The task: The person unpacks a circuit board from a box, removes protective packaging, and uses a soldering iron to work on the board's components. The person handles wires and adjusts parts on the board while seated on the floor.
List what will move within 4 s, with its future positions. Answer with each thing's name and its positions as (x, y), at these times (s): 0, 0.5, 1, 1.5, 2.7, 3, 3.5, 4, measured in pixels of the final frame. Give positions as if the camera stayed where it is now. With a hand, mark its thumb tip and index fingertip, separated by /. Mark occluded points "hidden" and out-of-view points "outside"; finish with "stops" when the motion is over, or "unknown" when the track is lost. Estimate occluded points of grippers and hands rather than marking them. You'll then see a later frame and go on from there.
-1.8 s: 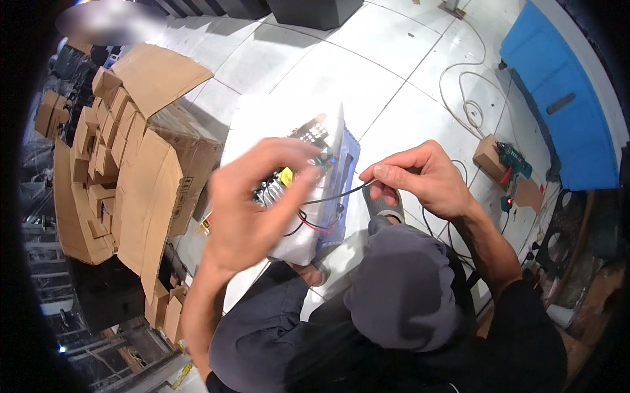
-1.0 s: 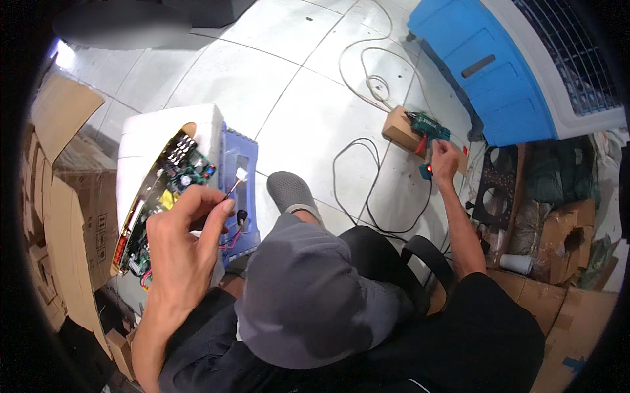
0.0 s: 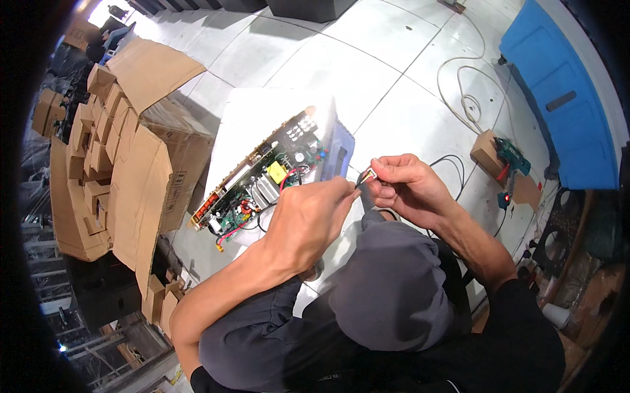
thin black cable with white connector: (358, 184) (359, 185) (357, 180) (362, 177) (353, 161) (351, 158) stops
teal hot glue gun: (512, 159) (512, 159) (512, 159) (515, 161) (583, 181) (517, 181) (451, 189) (442, 190)
left hand: (353, 197)/(348, 189) (352, 196)/(347, 188) (345, 197)/(341, 188) (343, 191)/(344, 179) (343, 180)/(340, 169) (345, 179)/(339, 174) stops
right hand: (374, 157)/(371, 180) (373, 166)/(370, 180) (380, 155)/(380, 170) (507, 169)/(514, 171) (537, 197)/(542, 164) (488, 259)/(477, 181) (430, 258)/(426, 203) (422, 237)/(414, 210)

